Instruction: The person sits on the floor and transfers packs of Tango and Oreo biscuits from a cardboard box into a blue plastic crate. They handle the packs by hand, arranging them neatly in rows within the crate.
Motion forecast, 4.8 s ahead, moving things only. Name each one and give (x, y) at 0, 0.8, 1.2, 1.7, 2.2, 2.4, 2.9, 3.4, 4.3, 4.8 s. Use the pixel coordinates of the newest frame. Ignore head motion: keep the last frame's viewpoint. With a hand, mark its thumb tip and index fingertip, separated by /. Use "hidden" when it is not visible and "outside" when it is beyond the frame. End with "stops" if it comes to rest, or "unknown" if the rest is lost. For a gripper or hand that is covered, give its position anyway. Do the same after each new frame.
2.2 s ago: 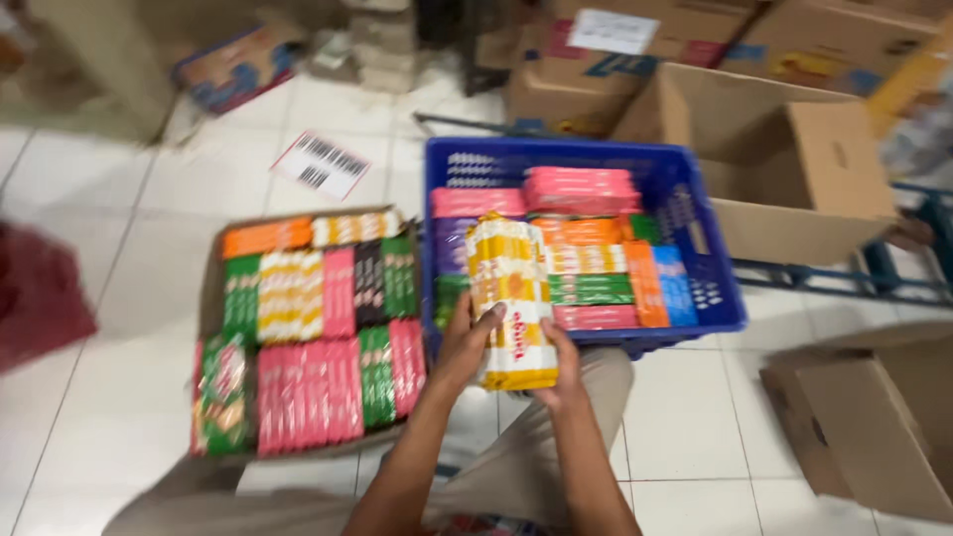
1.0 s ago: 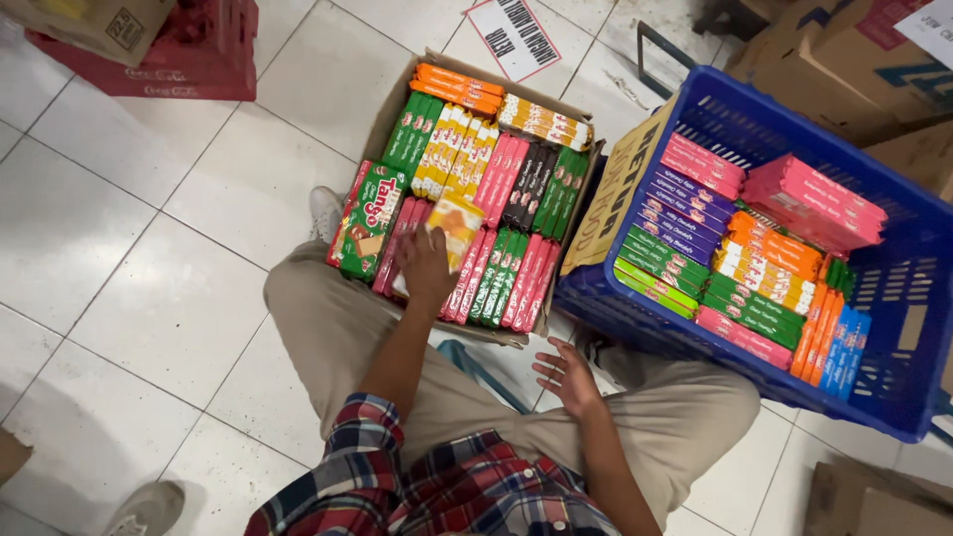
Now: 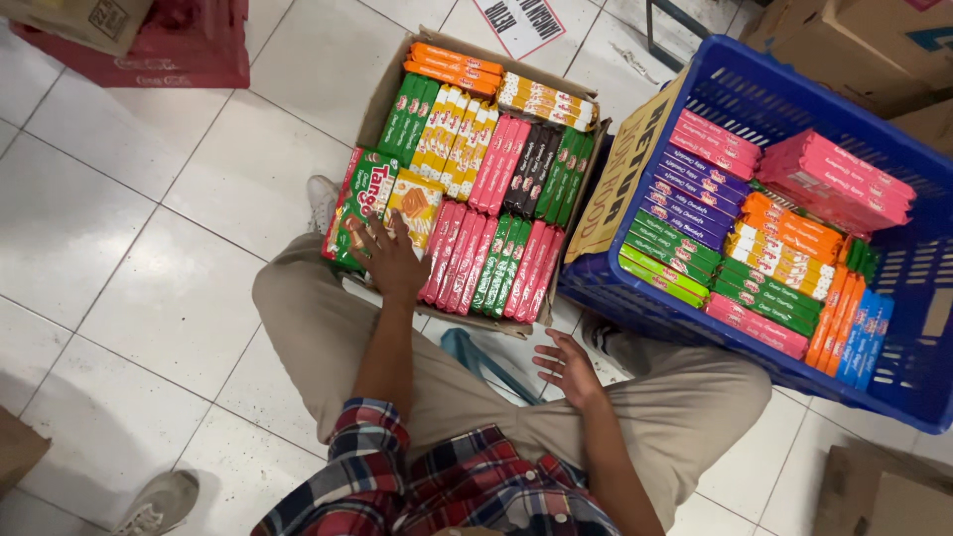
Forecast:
pink Tango wafer packs: (837, 180) (837, 180) (837, 180) (835, 186) (820, 233) (726, 300) (516, 268) (460, 246) (447, 242) (442, 249)
left hand: (428, 254)/(392, 212) (685, 290)/(689, 272) (677, 279)/(664, 258) (671, 276)/(659, 260) (654, 241)/(651, 239) (666, 309)/(673, 243) (531, 312)/(499, 235) (471, 281)/(445, 233) (456, 283)/(452, 236) (650, 301)/(655, 288)
right hand: (554, 336)/(546, 330) (712, 300)/(712, 296) (829, 211)/(880, 169) (824, 196)/(847, 155) (827, 262)/(846, 227) (733, 328)/(722, 304) (551, 339)/(581, 300) (537, 352)/(557, 315) (532, 351)/(547, 317) (711, 323)/(733, 316)

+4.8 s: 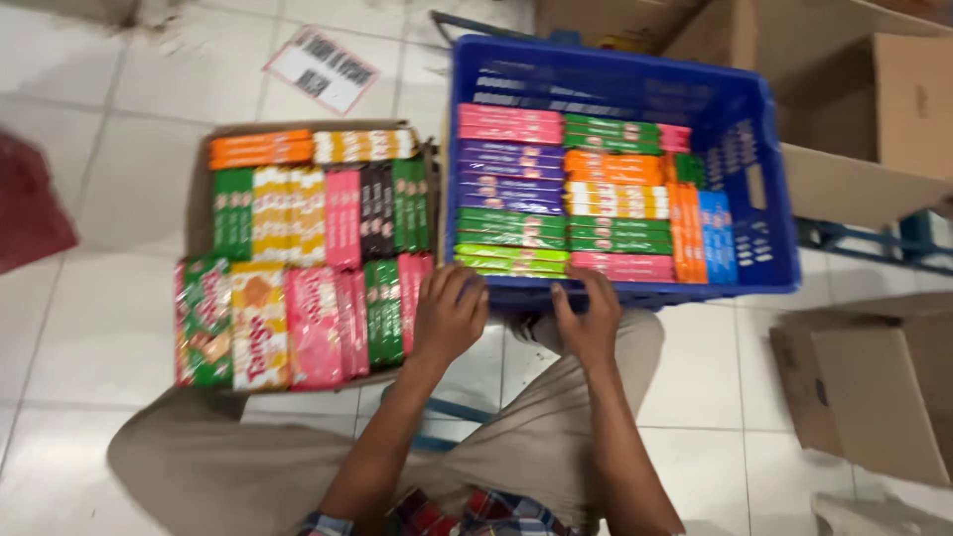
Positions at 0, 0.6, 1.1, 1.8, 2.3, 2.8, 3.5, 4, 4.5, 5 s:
pink Tango wafer packs: (511, 125) (511, 125) (511, 125) (504, 120) (502, 122) (511, 99) (526, 81) (578, 105) (411, 287) (372, 312)
left hand: (488, 292)/(486, 279) (520, 271)/(512, 272) (524, 256)/(512, 256) (523, 263)/(512, 262) (520, 261)/(511, 261) (523, 260)/(511, 261) (522, 259)/(508, 261) (499, 265)/(500, 263) (434, 337)/(367, 291) (393, 324)/(343, 294)
right hand: (554, 286)/(566, 271) (596, 254)/(589, 241) (558, 135)/(555, 136) (547, 151)/(559, 135) (556, 136)/(557, 140) (565, 109)/(563, 106) (523, 104)/(521, 37) (592, 105)/(629, 48) (439, 263)/(458, 219) (428, 293)/(442, 243)

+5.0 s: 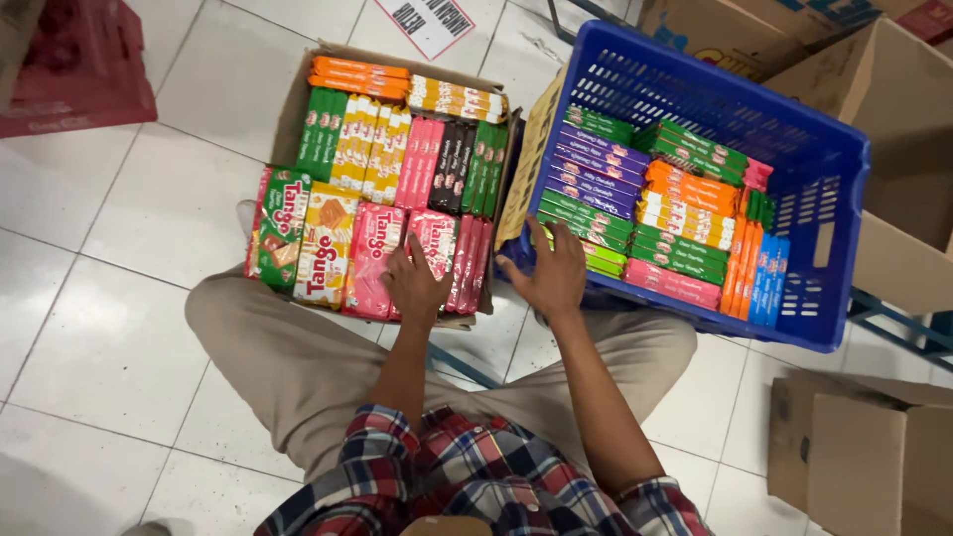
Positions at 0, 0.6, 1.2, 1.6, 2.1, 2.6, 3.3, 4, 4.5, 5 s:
green Tango wafer packs: (700, 153) (700, 153) (700, 153) (693, 152) (683, 119) (725, 156) (461, 245) (469, 256) (469, 255) (471, 266)
left hand: (448, 277)/(411, 237) (459, 271)/(442, 240) (564, 223)/(561, 209) (570, 215)/(563, 198) (565, 218)/(554, 204) (561, 215)/(562, 211) (482, 279)/(422, 219) (487, 278)/(463, 238) (490, 270)/(484, 245) (564, 227)/(563, 216)
right hand: (500, 259)/(528, 218) (503, 267)/(528, 220) (648, 211)/(651, 199) (677, 160)/(686, 125) (687, 150)/(706, 102) (730, 159)/(792, 121) (551, 238)/(577, 203) (536, 254)/(550, 241) (537, 256)/(549, 244) (613, 227)/(615, 203)

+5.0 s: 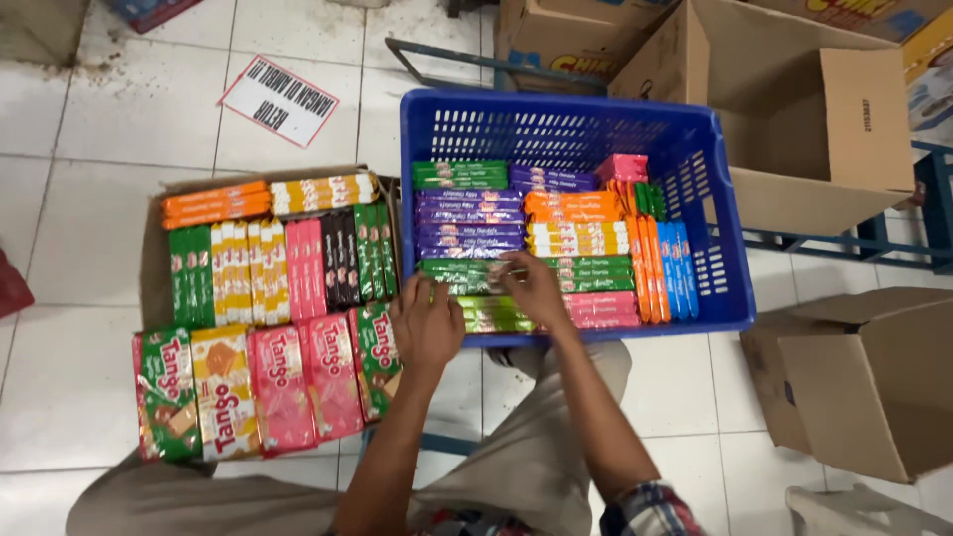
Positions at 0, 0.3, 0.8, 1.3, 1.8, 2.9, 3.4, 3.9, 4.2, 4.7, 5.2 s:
purple Tango wafer packs: (469, 207) (469, 207) (469, 208) (464, 192) (470, 185) (333, 242) (379, 249) (376, 251) stops
left hand: (452, 300)/(447, 290) (453, 302)/(445, 295) (457, 301)/(444, 293) (456, 299)/(441, 292) (455, 307)/(446, 297) (362, 265)/(293, 219) (405, 262)/(358, 227) (386, 260)/(382, 241) (454, 298)/(440, 273) (459, 303)/(439, 291) (458, 301)/(436, 296)
right hand: (502, 280)/(496, 257) (530, 205)/(524, 196) (526, 199)/(524, 202) (480, 175)/(467, 156) (467, 220)/(467, 154) (380, 328)/(395, 283) (382, 327)/(395, 284) (392, 325)/(399, 284) (470, 288)/(470, 276) (527, 219)/(528, 196) (517, 209)/(531, 192)

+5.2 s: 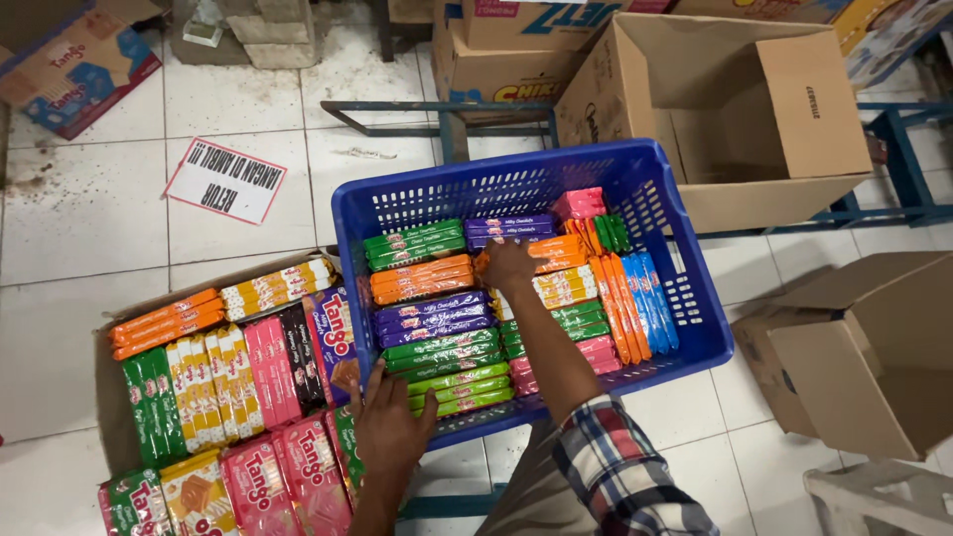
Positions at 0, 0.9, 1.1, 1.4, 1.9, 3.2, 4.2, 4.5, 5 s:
orange Tango wafer packs: (539, 256) (506, 288) (486, 338) (479, 342) (368, 396) (305, 361) (294, 368) stops
purple Tango wafer packs: (432, 317) (432, 317) (432, 317) (432, 317) (432, 317) (432, 317) (432, 317) (431, 328) (419, 337)
left hand: (430, 392)/(408, 387) (428, 388)/(410, 379) (424, 390)/(413, 384) (430, 419)/(422, 408) (414, 485)/(295, 433) (344, 381)/(320, 358) (418, 399)/(400, 387) stops
right hand: (479, 269)/(491, 246) (532, 282)/(542, 258) (513, 320)/(509, 299) (472, 372)/(496, 306) (367, 423)/(419, 337) (331, 417)/(333, 373) (492, 299)/(493, 297) (490, 295)/(492, 293) (428, 306)/(426, 303)

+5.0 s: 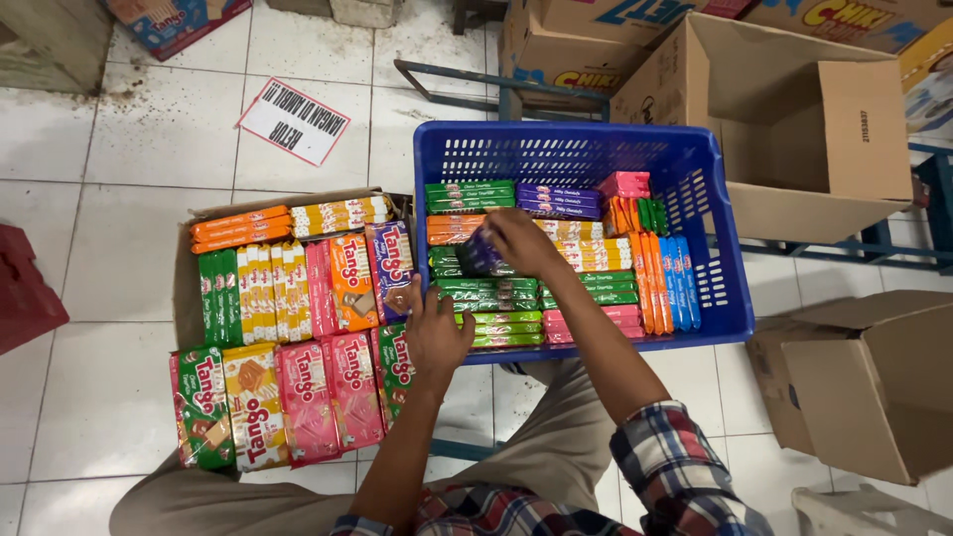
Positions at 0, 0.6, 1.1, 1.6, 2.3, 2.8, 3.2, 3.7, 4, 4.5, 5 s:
purple Tango wafer packs: (484, 250) (496, 261) (360, 343) (285, 291) (300, 283) stops
yellow and white Tango wafer packs: (590, 255) (590, 255) (590, 255) (590, 255) (590, 255) (590, 255) (590, 255) (573, 249) (568, 245) (538, 247) (415, 346)
left hand: (466, 314)/(450, 302) (467, 313)/(449, 296) (400, 367)/(335, 290) (303, 294)/(268, 272) (320, 297)/(283, 279) (375, 313)/(367, 286) (463, 345)/(460, 328) (459, 345)/(456, 336) (460, 343)/(455, 336) (461, 341)/(456, 332) (417, 401)/(392, 321)
right hand: (488, 235)/(487, 231) (507, 276)/(486, 225) (374, 349)/(349, 286) (401, 323)/(394, 283) (410, 317)/(392, 278) (400, 310)/(396, 274) (520, 313)/(524, 300) (539, 268)/(546, 241) (546, 257)/(548, 217) (565, 259)/(551, 223) (417, 383)/(404, 379)

